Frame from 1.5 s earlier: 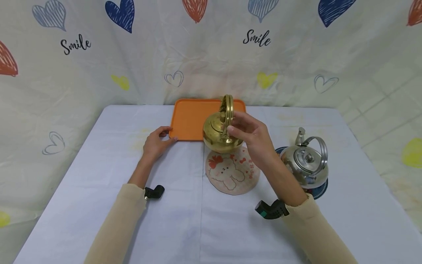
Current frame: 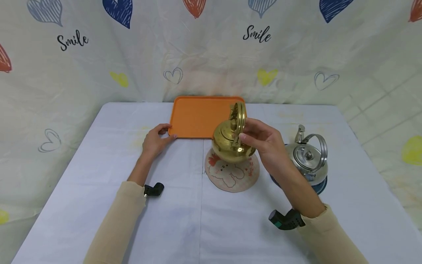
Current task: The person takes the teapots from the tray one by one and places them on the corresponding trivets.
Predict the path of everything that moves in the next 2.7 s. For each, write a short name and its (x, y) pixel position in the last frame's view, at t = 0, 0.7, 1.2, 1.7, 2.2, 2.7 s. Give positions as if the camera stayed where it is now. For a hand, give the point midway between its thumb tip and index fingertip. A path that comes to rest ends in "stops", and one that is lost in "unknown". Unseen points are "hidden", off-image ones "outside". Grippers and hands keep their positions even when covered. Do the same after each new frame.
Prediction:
gold teapot: (233, 140) (236, 147) (236, 152) (233, 155) (233, 157) (233, 160)
right hand: (245, 128) (246, 134) (246, 137) (244, 144) (243, 149) (243, 157)

